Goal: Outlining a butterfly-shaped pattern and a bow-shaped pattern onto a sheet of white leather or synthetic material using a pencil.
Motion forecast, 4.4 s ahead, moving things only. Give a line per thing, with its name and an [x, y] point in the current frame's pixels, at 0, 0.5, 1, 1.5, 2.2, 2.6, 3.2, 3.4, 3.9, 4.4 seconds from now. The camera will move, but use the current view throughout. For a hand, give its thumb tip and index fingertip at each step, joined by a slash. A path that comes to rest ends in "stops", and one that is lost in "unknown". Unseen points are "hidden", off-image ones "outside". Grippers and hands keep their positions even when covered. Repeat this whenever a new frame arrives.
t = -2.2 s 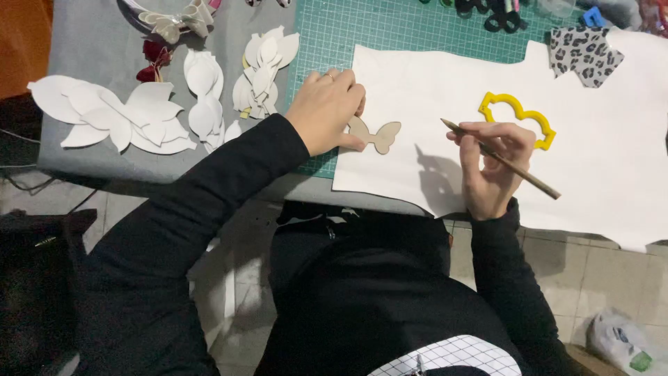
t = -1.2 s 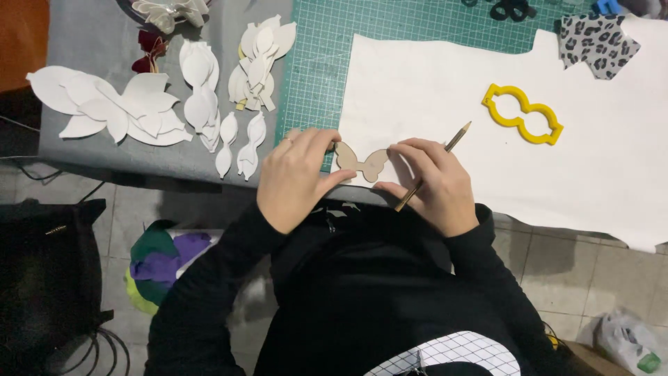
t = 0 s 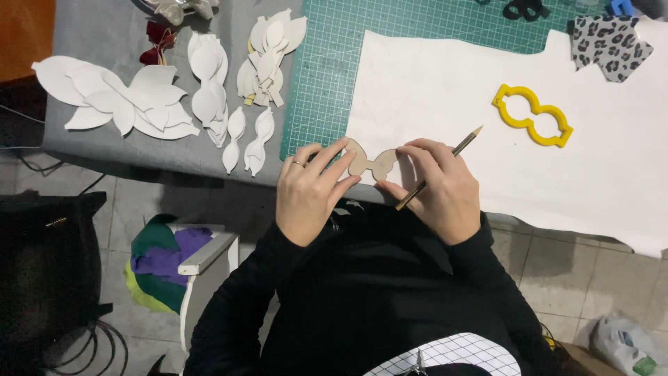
brown pencil: [439, 168] [438, 167] [439, 169] [440, 169] [483, 137] [458, 139] [425, 148] [414, 157] [394, 132] [383, 128]
tan butterfly template: [371, 164] [369, 162] [369, 163] [370, 163] [370, 159] [370, 158] [370, 160] [368, 158] [364, 156] [361, 155]
left hand: [355, 180]/[351, 151] [357, 179]/[348, 154] [353, 178]/[348, 159] [359, 180]/[355, 162] [397, 207]/[376, 161] [398, 206]/[381, 159] [396, 205]/[379, 166] [393, 206]/[375, 174] stops
right hand: [380, 183]/[405, 150] [381, 179]/[408, 150] [382, 182]/[409, 152] [383, 182]/[409, 151] [445, 133]/[449, 121] [429, 133]/[450, 130] [395, 142]/[416, 136] [385, 152]/[403, 144] [366, 133]/[384, 126] [353, 128]/[372, 120]

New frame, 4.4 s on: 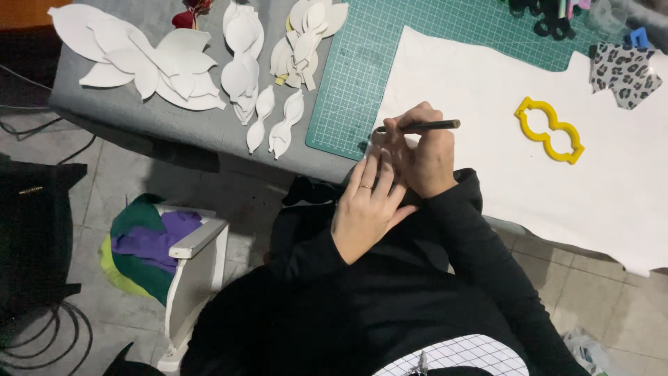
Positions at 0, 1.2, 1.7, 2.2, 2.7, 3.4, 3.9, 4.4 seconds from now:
brown pencil: [416, 127] [419, 144] [418, 151] [531, 118] [504, 43] [564, 51] [490, 116] [493, 130]
tan butterfly template: [386, 153] [388, 149] [388, 148] [397, 151] [397, 154] [409, 133] stops
white leather sheet: [530, 148] [530, 148] [530, 148] [530, 148] [532, 145] [538, 117] stops
left hand: [412, 208]/[398, 173] [410, 203]/[387, 180] [417, 197]/[384, 180] [414, 193]/[404, 151] [411, 196]/[402, 153] [400, 133]/[408, 122] [396, 134]/[414, 128] [399, 138]/[421, 126]
right hand: [385, 125]/[407, 118] [388, 143]/[408, 133] [386, 150]/[403, 142] [525, 71]/[528, 62] [459, 55]/[479, 47] [541, 24]/[527, 22] [472, 113]/[481, 109] [455, 120]/[476, 121]

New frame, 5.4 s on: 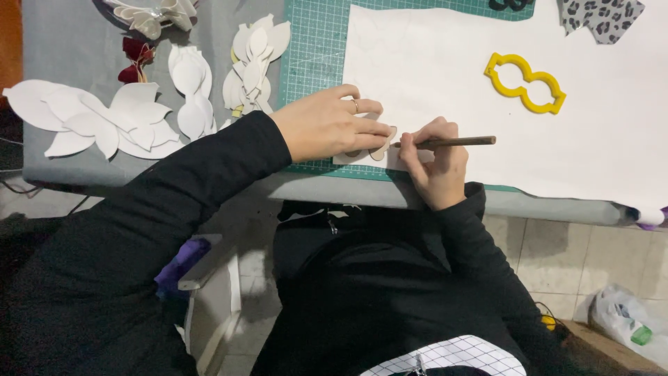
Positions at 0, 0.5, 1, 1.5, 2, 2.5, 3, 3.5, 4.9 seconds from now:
brown pencil: [444, 142] [434, 148] [425, 153] [405, 154] [396, 162] [437, 187] [463, 219] [448, 235] hidden
tan butterfly template: [375, 141] [373, 141] [370, 144] [354, 149] [354, 150] [370, 144] [379, 184] [389, 228] hidden
left hand: [361, 145]/[382, 137] [362, 146]/[377, 138] [360, 144]/[382, 140] [366, 153]/[388, 133] [362, 148]/[377, 141] [362, 148]/[369, 137] [367, 196]/[368, 166] [345, 239]/[336, 219] [326, 188]/[312, 142]
right hand: [404, 137]/[424, 133] [394, 145]/[414, 140] [383, 152]/[401, 145] [368, 153]/[385, 145] [358, 158]/[373, 152] [385, 165]/[402, 170] [440, 198]/[446, 174] [413, 224]/[415, 212] unknown

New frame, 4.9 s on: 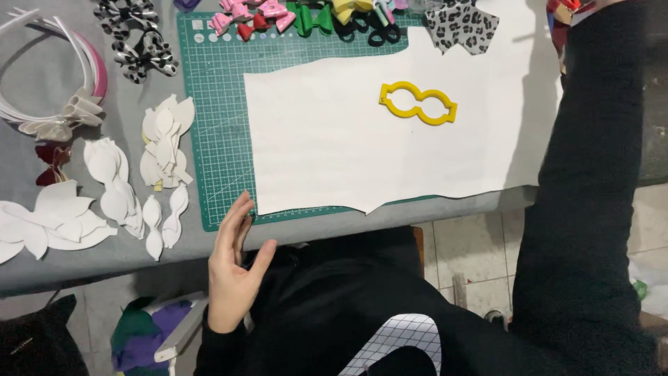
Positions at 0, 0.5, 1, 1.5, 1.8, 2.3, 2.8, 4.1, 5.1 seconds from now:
brown pencil: hidden [581, 87] [579, 92] [538, 110] [480, 137] [447, 121] [398, 96] stops
yellow bow-shaped cutter: [417, 103] [417, 103] [417, 103] [417, 103] [406, 129] [371, 114] [320, 104] [322, 97] [321, 99]
white leather sheet: [412, 125] [412, 125] [413, 125] [405, 148] [409, 143] stops
left hand: [273, 240]/[250, 201] [230, 190]/[218, 153] [272, 176]/[263, 144] [263, 214]/[243, 183] [275, 210]/[257, 182] [294, 200]/[279, 164] [316, 132]/[293, 83] [314, 121]/[296, 90] [315, 122]/[298, 92]

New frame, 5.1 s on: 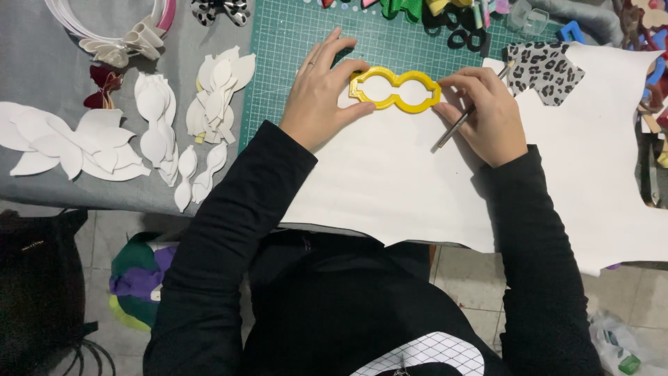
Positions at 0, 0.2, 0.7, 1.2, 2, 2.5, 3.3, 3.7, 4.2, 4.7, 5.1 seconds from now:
brown pencil: [473, 106] [473, 106] [469, 106] [487, 77] [411, 74] [404, 80] [430, 30] [434, 30] [442, 49] [422, 74] [422, 80]
yellow bow-shaped cutter: [395, 90] [395, 90] [393, 91] [394, 94] [381, 90] [380, 89] [395, 92] stops
right hand: [437, 109]/[446, 85] [436, 109]/[446, 85] [433, 110]/[442, 84] [458, 65]/[441, 80] [372, 78]/[392, 73] [367, 83]/[386, 78] [393, 70]/[410, 60] [400, 65]/[414, 55] [401, 68]/[413, 53] [382, 77]/[402, 72] [386, 77]/[407, 74]

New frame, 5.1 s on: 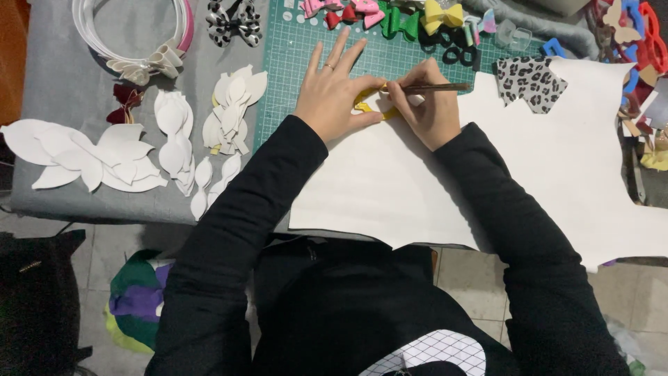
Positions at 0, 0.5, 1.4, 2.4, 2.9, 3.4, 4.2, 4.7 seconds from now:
brown pencil: [424, 89] [442, 102] [471, 88] [462, 87] [463, 81] [467, 53] [468, 103] [491, 125]
yellow bow-shaped cutter: [392, 100] [396, 101] [397, 103] [397, 101] [396, 102] [397, 102] [399, 98] [419, 109]
left hand: [379, 118]/[380, 86] [380, 118]/[379, 86] [378, 119]/[381, 87] [378, 117]/[381, 85] [379, 118]/[379, 85] [379, 118]/[379, 85] [357, 155]/[350, 88] [343, 154]/[328, 101]
right hand: [390, 87]/[409, 84] [407, 95]/[425, 94] [436, 84]/[453, 84] [425, 88]/[442, 86] [424, 93]/[442, 89] [433, 85]/[449, 78] [434, 118]/[443, 90] [458, 122]/[467, 99]

